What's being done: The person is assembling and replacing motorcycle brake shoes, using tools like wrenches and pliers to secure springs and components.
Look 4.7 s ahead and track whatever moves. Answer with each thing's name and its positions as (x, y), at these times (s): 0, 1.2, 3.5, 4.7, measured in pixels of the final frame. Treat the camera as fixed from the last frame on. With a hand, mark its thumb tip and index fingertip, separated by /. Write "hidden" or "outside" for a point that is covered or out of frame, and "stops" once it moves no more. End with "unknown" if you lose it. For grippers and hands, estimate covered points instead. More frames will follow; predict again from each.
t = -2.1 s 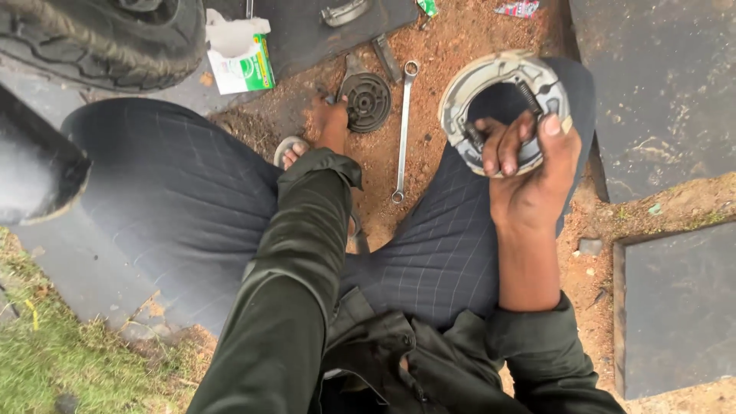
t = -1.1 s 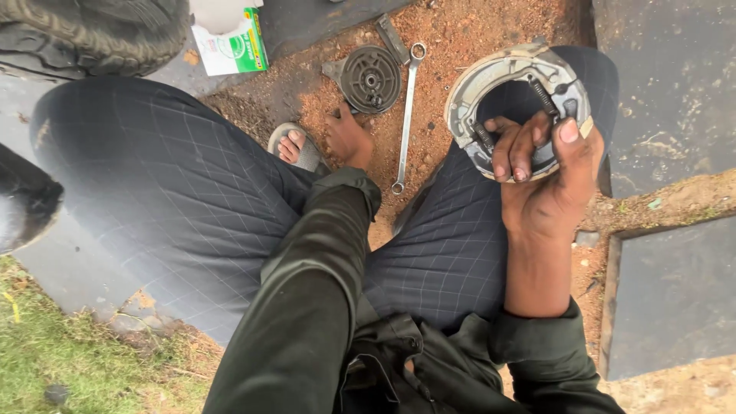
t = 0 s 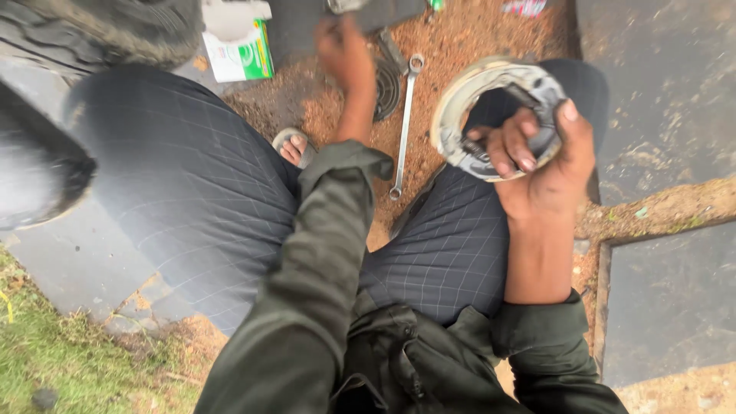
brake shoe pair with springs: (498, 118) (621, 22) outside (420, 19)
left hand: (352, 26)/(348, 31) outside outside outside
right hand: (580, 104)/(532, 126) outside outside outside/(455, 4)

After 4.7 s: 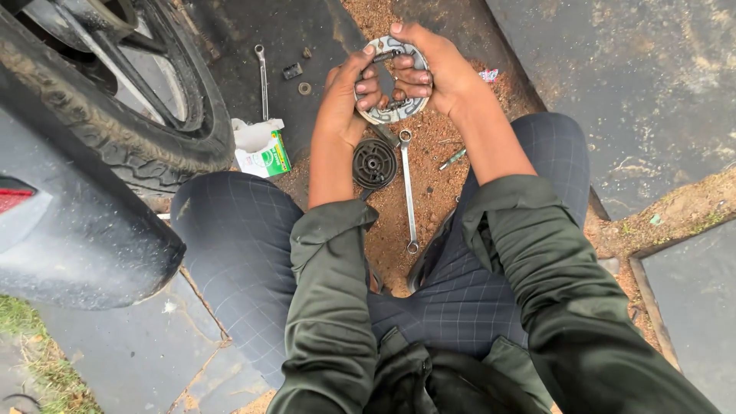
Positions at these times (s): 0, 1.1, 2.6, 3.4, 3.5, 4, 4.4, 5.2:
brake shoe pair with springs: (391, 80) (394, 82) (389, 92) (384, 93) (385, 94) (385, 91) (382, 100) (382, 157)
left hand: (367, 48)/(364, 73) (364, 65)/(379, 78) (372, 80)/(382, 98) (375, 84)/(373, 88) (377, 87)/(384, 94) (376, 90)/(377, 90) (373, 99)/(380, 104) (376, 145)/(377, 154)
right hand: (397, 26)/(415, 62) (415, 24)/(409, 43) (402, 44)/(403, 75) (408, 48)/(411, 70) (408, 49)/(409, 70) (403, 51)/(405, 70) (398, 69)/(400, 79) (396, 128)/(396, 144)

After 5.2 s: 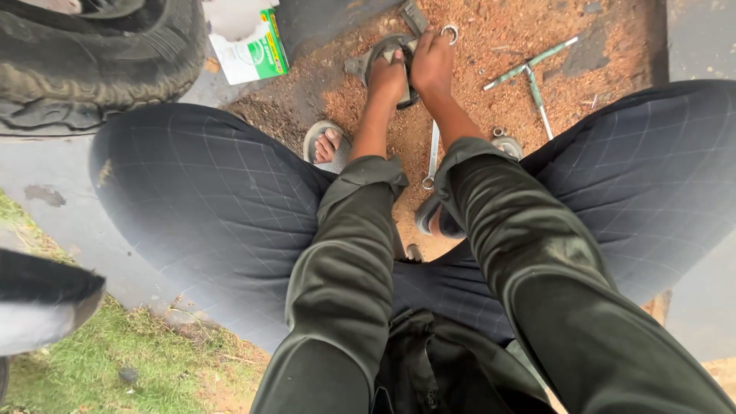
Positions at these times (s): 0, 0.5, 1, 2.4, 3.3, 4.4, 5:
left hand: (399, 50)/(399, 60) (405, 50)/(402, 66) (404, 53)/(402, 65) (394, 52)/(401, 75) (389, 72)/(332, 67) (387, 78)/(369, 69) (395, 82)/(381, 85)
right hand: (430, 25)/(426, 49) (435, 28)/(429, 52) (438, 33)/(431, 52) (432, 35)/(426, 54) (434, 30)/(431, 45) (404, 57)/(404, 62) (402, 38)/(405, 50)

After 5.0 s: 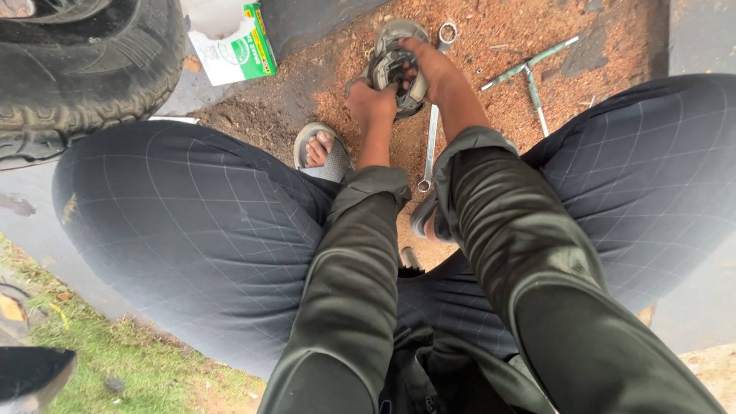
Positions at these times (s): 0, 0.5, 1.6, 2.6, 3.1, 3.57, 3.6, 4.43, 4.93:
brake shoe pair with springs: (399, 76) (395, 70) (399, 61) (396, 60) (395, 56) (395, 59) (395, 58) (400, 52) (401, 52)
left hand: (394, 86)/(379, 89) (400, 82)/(378, 74) (395, 69)/(394, 65) (399, 69)/(400, 66) (402, 69)/(405, 66) (403, 67)/(404, 63) (403, 67)/(404, 64) (408, 62)/(404, 62) (407, 59)/(403, 57)
right hand: (401, 42)/(404, 53) (397, 29)/(421, 47) (407, 18)/(416, 36) (408, 22)/(417, 38) (405, 22)/(412, 49) (405, 24)/(417, 41) (405, 25)/(417, 40) (413, 23)/(417, 30) (400, 18)/(407, 38)

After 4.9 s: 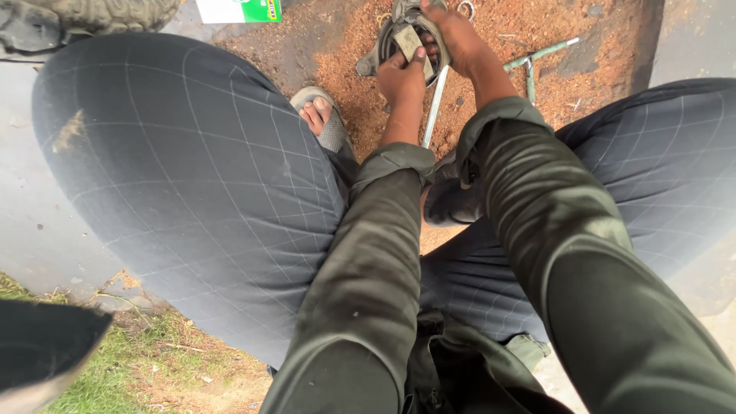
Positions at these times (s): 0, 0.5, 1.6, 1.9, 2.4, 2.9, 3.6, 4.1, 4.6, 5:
brake shoe pair with springs: (416, 40) (417, 31) (419, 31) (419, 38) (419, 38) (403, 33) stops
left hand: (422, 49)/(416, 45) (421, 48)/(416, 45) (427, 44)/(423, 41) (401, 28)/(412, 36) (397, 20)/(410, 35) (405, 31)/(413, 36) (406, 30)/(402, 44) (412, 39)/(406, 41) stops
right hand: (424, 4)/(424, 26) (431, 5)/(432, 39) unknown

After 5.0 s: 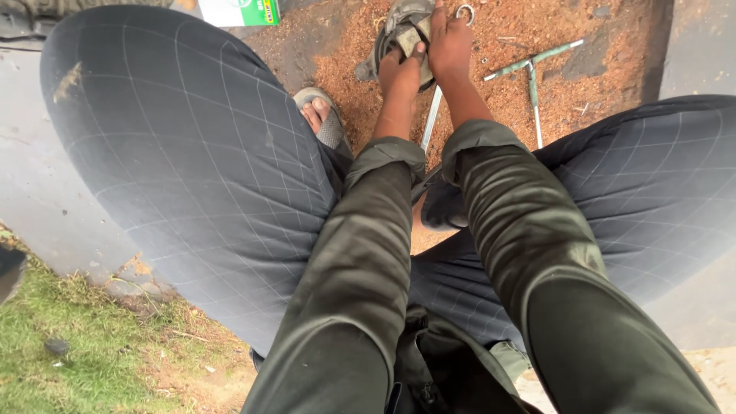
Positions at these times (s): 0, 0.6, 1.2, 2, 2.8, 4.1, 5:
brake shoe pair with springs: (414, 39) (415, 42) (409, 42) (401, 41) (396, 41) outside outside
left hand: (422, 44)/(417, 43) (422, 52)/(409, 56) (418, 48)/(407, 56) (395, 49)/(395, 48) (388, 43)/(401, 50) outside outside
right hand: (439, 4)/(437, 37) (438, 10)/(436, 49) (427, 6)/(429, 38) (417, 7)/(424, 37) (416, 6)/(414, 26) outside unknown

